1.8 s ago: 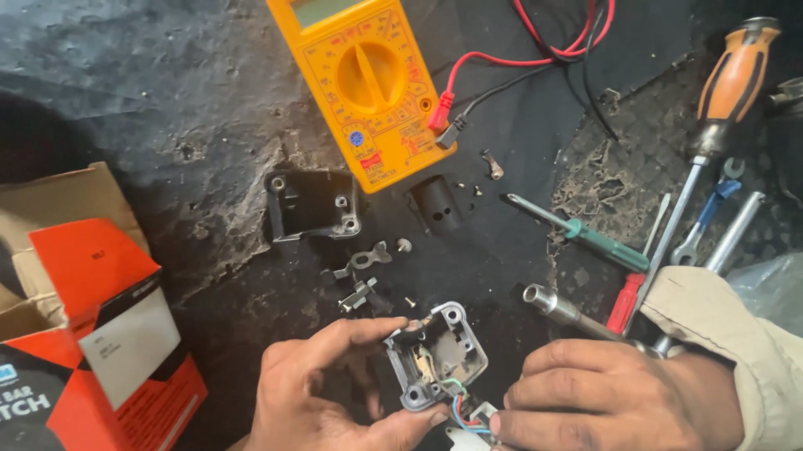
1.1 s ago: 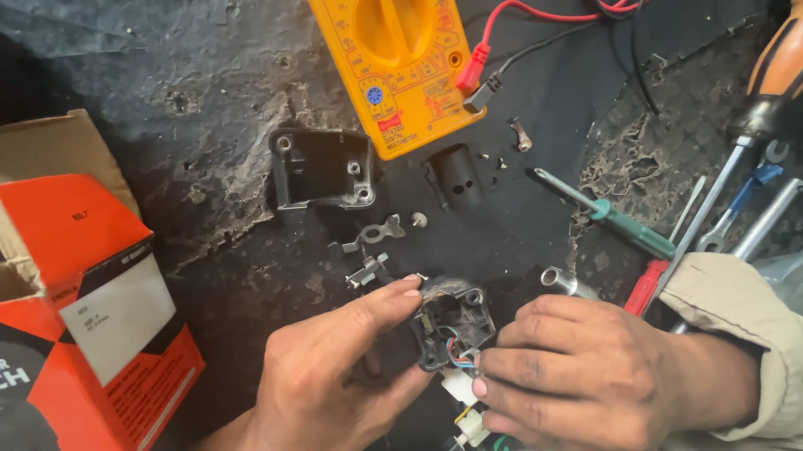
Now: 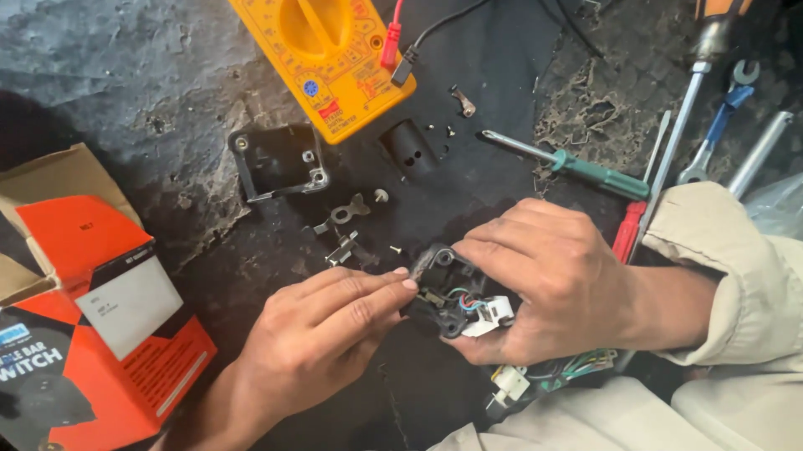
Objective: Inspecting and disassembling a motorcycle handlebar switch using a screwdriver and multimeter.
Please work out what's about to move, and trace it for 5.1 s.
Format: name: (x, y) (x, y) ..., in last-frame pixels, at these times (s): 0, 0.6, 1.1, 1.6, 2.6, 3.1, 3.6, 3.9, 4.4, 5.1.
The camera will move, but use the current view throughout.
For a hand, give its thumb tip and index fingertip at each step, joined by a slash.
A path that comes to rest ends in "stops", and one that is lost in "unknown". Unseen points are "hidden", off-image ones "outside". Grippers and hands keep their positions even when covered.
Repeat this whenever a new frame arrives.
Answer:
black handlebar switch housing with wiring harness: (448, 289) (443, 288) (442, 291) (440, 292) (439, 290) (438, 290) (433, 289) (423, 275) (394, 228) (423, 250)
left hand: (393, 314)/(407, 282) (379, 314)/(401, 281) (376, 312)/(399, 283) (373, 314)/(398, 284) (382, 308)/(396, 281) (380, 308)/(395, 281) (389, 307)/(396, 277) (380, 294)/(393, 263) (363, 244)/(362, 218) (385, 272)/(391, 244)
right hand: (460, 328)/(461, 250) (456, 324)/(455, 249) (452, 322)/(452, 250) (450, 325)/(453, 249) (447, 324)/(451, 248) (446, 324)/(449, 248) (439, 324)/(451, 251) (530, 412)/(532, 264) (772, 218)/(775, 200) (654, 228)/(668, 218)

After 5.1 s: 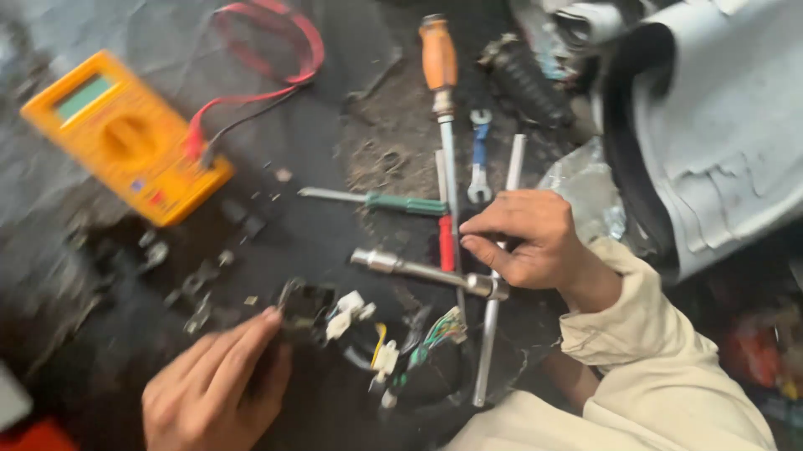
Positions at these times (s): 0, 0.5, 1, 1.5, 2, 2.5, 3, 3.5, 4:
black handlebar switch housing with wiring harness: (305, 311) (308, 328) (297, 346) (305, 333) (319, 307) (322, 319) (315, 316) (301, 319) (295, 313)
small red screwdriver: (447, 223) (445, 224) (495, 206) (345, 396) (356, 349) (343, 364) (405, 393) (428, 180) (428, 180)
left hand: (276, 341)/(270, 313) (295, 369)/(273, 339) (291, 379)/(258, 359) (301, 361)/(270, 311) (313, 329)/(284, 283) (287, 342)/(284, 296) (285, 348)/(276, 297) (271, 350)/(262, 301) (272, 343)/(262, 296)
right hand: (470, 238)/(477, 228) (440, 247)/(462, 225) (493, 218)/(501, 213) (367, 404)/(358, 385) (382, 380)/(363, 345) (357, 381)/(360, 359) (423, 395)/(423, 392) (373, 310)/(349, 294) (359, 322)/(349, 305)

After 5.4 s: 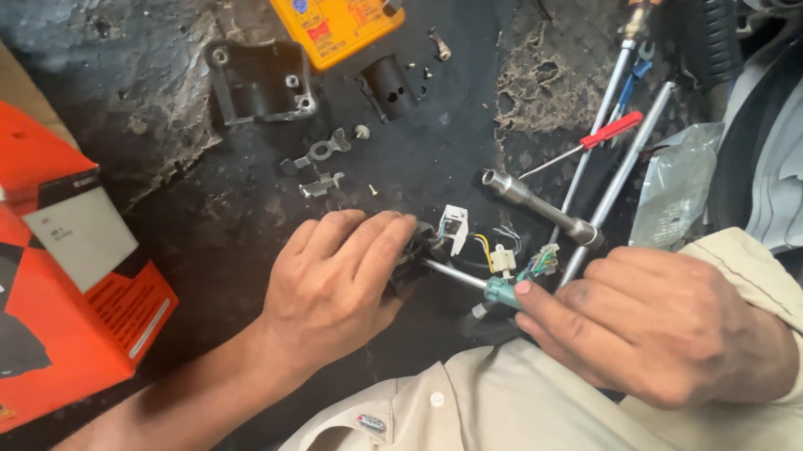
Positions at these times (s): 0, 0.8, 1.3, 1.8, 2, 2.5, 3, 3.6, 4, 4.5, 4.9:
black handlebar switch housing with wiring harness: (415, 254) (422, 246) (422, 248) (417, 256) (416, 258) (414, 261) (420, 271) stops
green-handled screwdriver: (502, 292) (483, 284) (477, 288) (475, 287) (484, 276) (492, 307) (485, 293) (479, 284) (461, 300) (472, 291) (466, 297)
left hand: (400, 279)/(405, 220) (404, 276)/(414, 215) (401, 275)/(404, 224) (405, 273)/(401, 227) (401, 275)/(397, 230) (402, 268)/(396, 230) (394, 277)/(398, 239) (392, 271)/(396, 235) (391, 280)/(395, 240) (388, 270)/(395, 237) (401, 272)/(400, 235)
right hand: (531, 314)/(533, 286) (553, 346)/(497, 290) (537, 337)/(488, 262) (505, 335)/(458, 279) (515, 326)/(451, 258) (494, 303)/(441, 265) (490, 320)/(482, 269) (479, 308)/(469, 255) (483, 318)/(463, 287) (482, 322)/(480, 276) (502, 348)/(455, 290)

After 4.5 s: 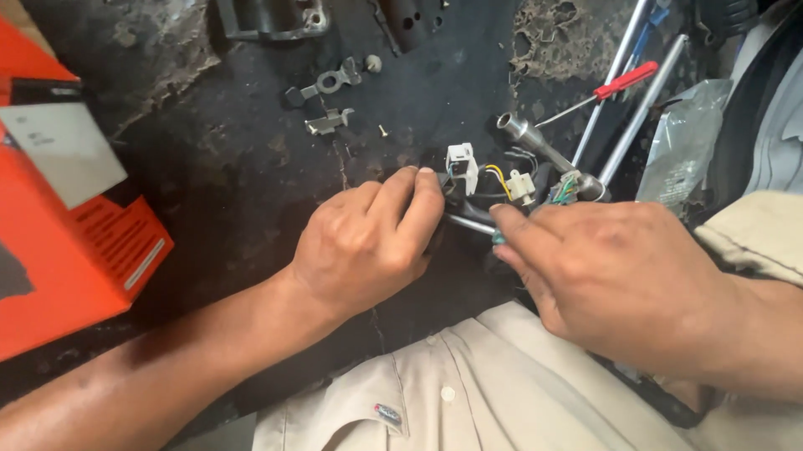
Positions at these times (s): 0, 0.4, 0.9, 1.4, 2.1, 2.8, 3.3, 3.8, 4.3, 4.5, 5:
black handlebar switch housing with wiring harness: (444, 205) (447, 210) (444, 215) (440, 222) (447, 217) (449, 213) stops
green-handled screwdriver: (501, 236) (497, 237) (499, 239) (504, 238) (531, 246) (529, 243) (521, 245) (520, 250) (511, 225) (512, 236) (523, 238)
left hand: (414, 217)/(425, 176) (427, 218)/(430, 174) (429, 219)/(433, 179) (432, 219)/(430, 179) (431, 226)/(433, 179) (435, 221)/(436, 177) (417, 224)/(432, 175) (424, 220)/(436, 176) (427, 216)/(436, 174) (408, 223)/(434, 172) (433, 224)/(435, 167)
right hand: (512, 265)/(508, 220) (534, 288)/(488, 228) (534, 257)/(501, 207) (506, 250)/(491, 230) (538, 260)/(521, 211) (539, 254)/(521, 213) (536, 287)/(495, 255) (571, 297)/(521, 235) (516, 246)/(512, 220) (544, 272)/(508, 217) (538, 277)/(532, 223)

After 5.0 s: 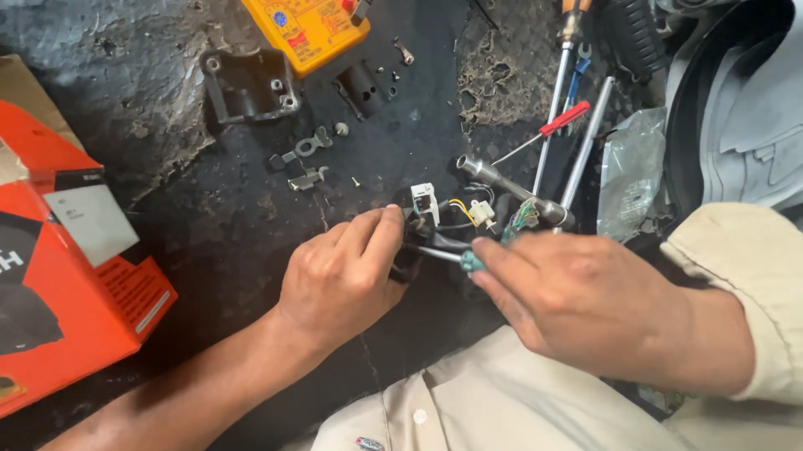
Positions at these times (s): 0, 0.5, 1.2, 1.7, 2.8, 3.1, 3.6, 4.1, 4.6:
green-handled screwdriver: (473, 261) (473, 272) (485, 278) (488, 276) (481, 279) (484, 286) (484, 262) (482, 270) (481, 256)
left hand: (402, 259)/(394, 209) (399, 256)/(396, 212) (409, 249)/(401, 213) (415, 257)/(404, 219) (404, 269)/(400, 243) (414, 264)/(398, 243) (405, 267)/(396, 239) stops
right hand: (492, 293)/(478, 246) (514, 323)/(474, 281) (529, 313)/(503, 268) (508, 319)/(481, 277) (509, 305)/(475, 264) (498, 298)/(484, 273) (513, 291)/(474, 265) (522, 306)/(460, 276) (506, 290)/(496, 246)

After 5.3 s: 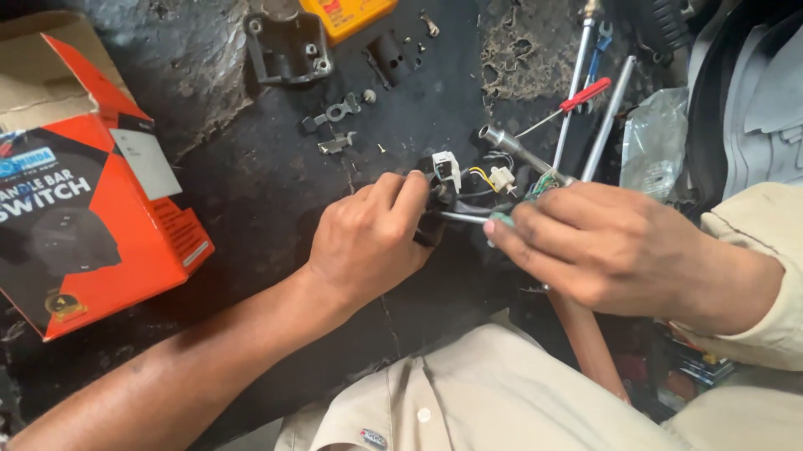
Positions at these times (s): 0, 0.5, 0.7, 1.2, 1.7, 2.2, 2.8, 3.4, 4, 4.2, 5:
black handlebar switch housing with wiring harness: (433, 210) (430, 215) (427, 211) (427, 211) (425, 209) (424, 209) (421, 212) (422, 206) (423, 189) stops
green-handled screwdriver: (502, 223) (497, 227) (499, 219) (493, 217) (506, 223) (430, 272) (435, 275) stops
left hand: (430, 216)/(414, 194) (427, 220)/(414, 183) (426, 219)/(414, 179) (421, 221)/(411, 179) (423, 222)/(409, 175) (409, 226)/(408, 174) (426, 221)/(410, 178) (427, 215)/(410, 170) (425, 211)/(418, 152) (427, 212)/(419, 154) (399, 219)/(419, 158)
right hand: (539, 250)/(497, 219) (524, 258)/(505, 219) (547, 248)/(511, 223) (547, 247)/(490, 211) (531, 269)/(490, 211) (496, 307)/(475, 245) (461, 223)/(437, 214) (453, 145)/(457, 133) (457, 120)/(453, 100) (470, 183)/(441, 126) (460, 186)/(446, 165)

